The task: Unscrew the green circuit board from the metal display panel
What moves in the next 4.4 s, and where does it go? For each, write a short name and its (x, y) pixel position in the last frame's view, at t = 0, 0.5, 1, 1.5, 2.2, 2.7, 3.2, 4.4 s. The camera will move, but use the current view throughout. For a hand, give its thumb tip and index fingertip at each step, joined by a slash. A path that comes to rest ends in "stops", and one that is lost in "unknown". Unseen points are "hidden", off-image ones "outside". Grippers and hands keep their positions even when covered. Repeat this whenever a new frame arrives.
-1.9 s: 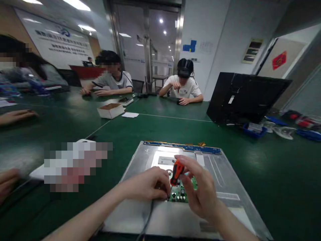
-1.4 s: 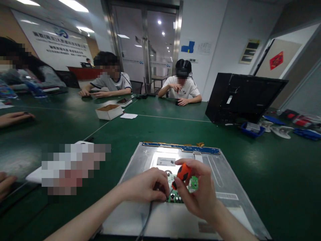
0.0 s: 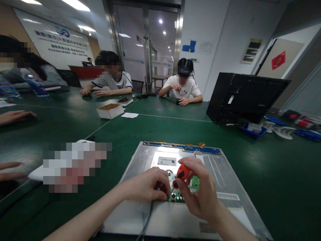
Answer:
right hand: (182, 180)/(182, 164) (179, 181)/(184, 164) (183, 179)/(181, 160) (182, 176)/(180, 167) (182, 179)/(186, 167) (181, 181)/(188, 167) (186, 179)/(181, 165) (184, 180)/(179, 166)

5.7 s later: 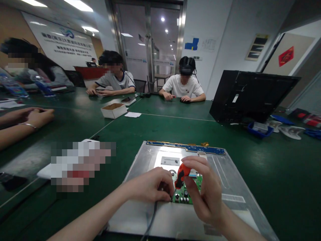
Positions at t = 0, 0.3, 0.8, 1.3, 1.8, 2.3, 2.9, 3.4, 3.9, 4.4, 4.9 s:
right hand: (190, 178)/(183, 166) (183, 178)/(189, 166) (184, 182)/(182, 164) (186, 186)/(183, 171) (189, 182)/(183, 168) (184, 180)/(181, 168) (183, 181)/(179, 166) (181, 180)/(180, 165) (184, 183)/(183, 167) stops

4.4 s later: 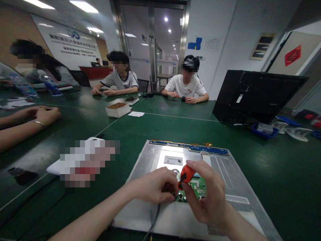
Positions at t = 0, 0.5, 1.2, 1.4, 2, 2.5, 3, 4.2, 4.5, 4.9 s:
orange and black screwdriver: (186, 177) (185, 176) (185, 177) (184, 175) (185, 176) (185, 177) (187, 176) (222, 169) (236, 180) (246, 201)
left hand: (173, 200)/(175, 199) (172, 202)/(173, 201) (173, 202)/(172, 200) (175, 203)/(176, 201) (177, 203)/(177, 202) (172, 200)/(171, 201) (171, 198)/(174, 200) (170, 198)/(171, 201) (170, 188)/(171, 189) (155, 172)/(158, 158)
right hand: (189, 182)/(185, 166) (189, 182)/(183, 164) (184, 180)/(179, 165) (187, 182)/(182, 163) (186, 181)/(181, 160) (184, 181)/(183, 161) (183, 181)/(183, 161) (217, 172)/(211, 154) (233, 185)/(226, 170) (242, 200)/(239, 191)

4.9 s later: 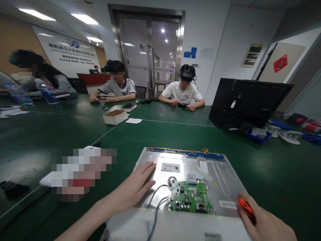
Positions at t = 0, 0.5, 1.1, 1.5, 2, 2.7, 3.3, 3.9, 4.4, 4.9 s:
orange and black screwdriver: (246, 208) (234, 197) (222, 192) (219, 192) (216, 177) (211, 151) (212, 151) (212, 151) (211, 145) (204, 149)
metal display panel with green circuit board: (187, 194) (181, 188) (174, 186) stops
left hand: (153, 180)/(156, 165) (151, 177)/(150, 162) (145, 168)/(145, 165) (157, 164)/(162, 161) (159, 161)/(163, 162) (187, 171)/(190, 173) (184, 174)/(191, 176) (188, 177)/(192, 178) stops
right hand: (242, 206)/(238, 197) (231, 198)/(227, 192) (222, 192)/(218, 189) (220, 192)/(215, 188) unknown

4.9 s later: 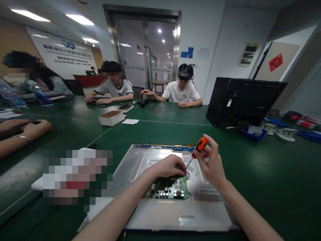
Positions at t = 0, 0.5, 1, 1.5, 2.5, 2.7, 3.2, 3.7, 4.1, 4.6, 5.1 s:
orange and black screwdriver: (199, 148) (193, 151) (192, 152) (192, 153) (193, 152) (192, 152) (192, 153) (191, 153) (192, 154) stops
right hand: (194, 151)/(200, 137) (190, 155)/(192, 139) (188, 159)/(189, 142) (188, 160)/(190, 143) stops

